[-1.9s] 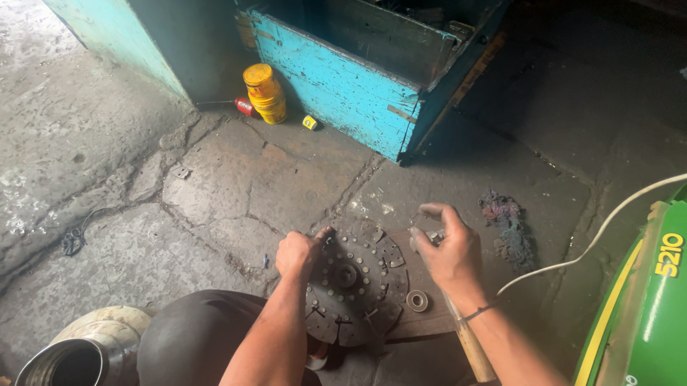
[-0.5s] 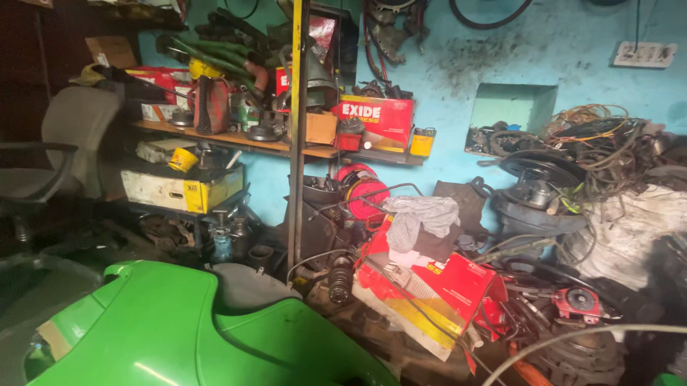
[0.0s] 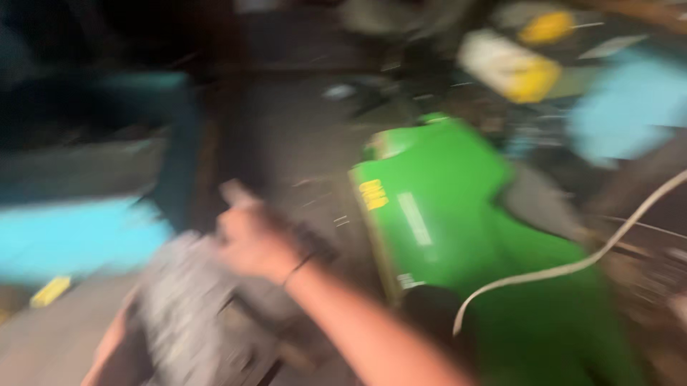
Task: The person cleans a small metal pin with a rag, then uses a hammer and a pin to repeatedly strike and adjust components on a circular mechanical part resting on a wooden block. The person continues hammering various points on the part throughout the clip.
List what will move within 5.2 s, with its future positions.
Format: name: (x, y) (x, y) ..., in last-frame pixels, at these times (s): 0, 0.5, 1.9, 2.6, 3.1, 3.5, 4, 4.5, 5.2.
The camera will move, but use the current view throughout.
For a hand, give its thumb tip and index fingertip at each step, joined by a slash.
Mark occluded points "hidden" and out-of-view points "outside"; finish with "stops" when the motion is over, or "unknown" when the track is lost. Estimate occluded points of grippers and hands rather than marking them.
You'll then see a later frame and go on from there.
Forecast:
round metal clutch disc: (204, 316) (131, 364) outside outside outside outside outside outside outside
left hand: (143, 275)/(170, 286) (35, 366)/outside outside outside outside outside outside outside outside
right hand: (211, 245)/(234, 243) (178, 285)/(180, 315) (165, 357)/(172, 333) (214, 372)/(224, 358) (207, 367)/(211, 356) (206, 366)/(211, 355) (203, 368)/(210, 363) (207, 372)/(214, 366) (201, 369)/(210, 366)

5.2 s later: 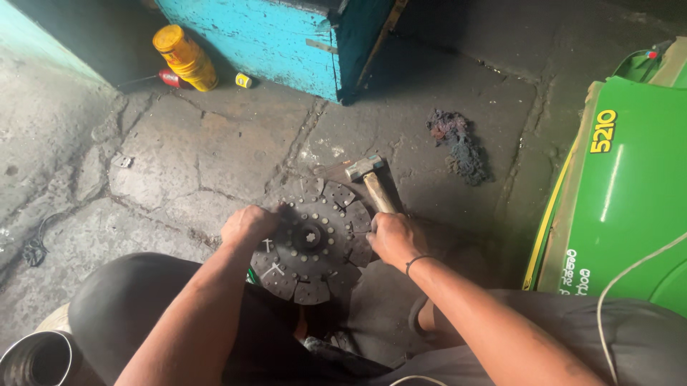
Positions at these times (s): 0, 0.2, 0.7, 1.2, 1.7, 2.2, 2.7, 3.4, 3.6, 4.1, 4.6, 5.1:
hammer with wooden handle: (382, 202) (382, 202) (382, 202) (382, 202) (382, 202) (382, 202) (382, 202) (396, 206) (414, 191) (399, 216) (396, 225) (401, 247)
small metal punch pin: hidden hidden hidden hidden (381, 211) (372, 213) (350, 218) (355, 220) stops
left hand: (283, 204)/(261, 223) (282, 204)/(259, 221) (285, 198)/(264, 214) (360, 240)/(356, 222) (355, 243)/(358, 220) (353, 244)/(356, 220) (356, 234)/(352, 225) (360, 227)/(352, 224) (356, 227)/(351, 222) (351, 233)/(353, 218) (358, 236)/(359, 221) (354, 238)/(357, 222)
right hand: (367, 234)/(374, 235) (368, 234)/(376, 234) (369, 238)/(377, 241) (381, 242)/(386, 237) (375, 215)/(373, 208) (370, 214)/(369, 208) (355, 219)/(348, 210) (394, 217)/(403, 208) (400, 211)/(408, 210) (388, 228)/(406, 219) (377, 232)/(396, 221) (378, 246)/(391, 225)

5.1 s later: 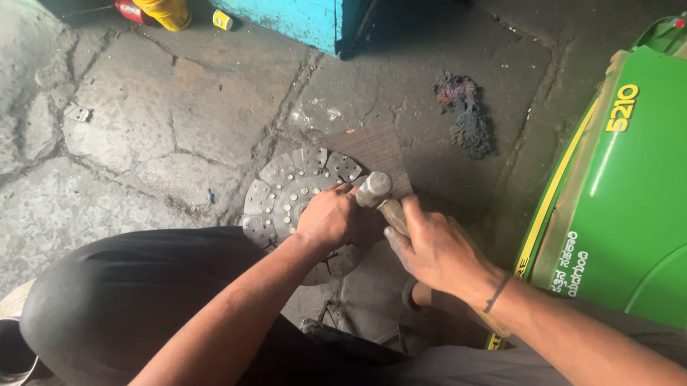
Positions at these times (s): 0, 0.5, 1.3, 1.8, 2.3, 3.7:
hammer with wooden handle: (416, 234) (424, 240) (429, 231) (426, 245) stops
small metal punch pin: (358, 194) (354, 193) (369, 199) hidden hidden (374, 201)
left hand: (357, 215)/(360, 196) (364, 203)/(354, 202) (353, 208)/(354, 202) (360, 216)/(357, 210) stops
right hand: (389, 230)/(404, 207) (392, 226)/(410, 218) (400, 218)/(412, 206) (397, 235)/(416, 222) (394, 233)/(416, 222) (389, 233)/(406, 220)

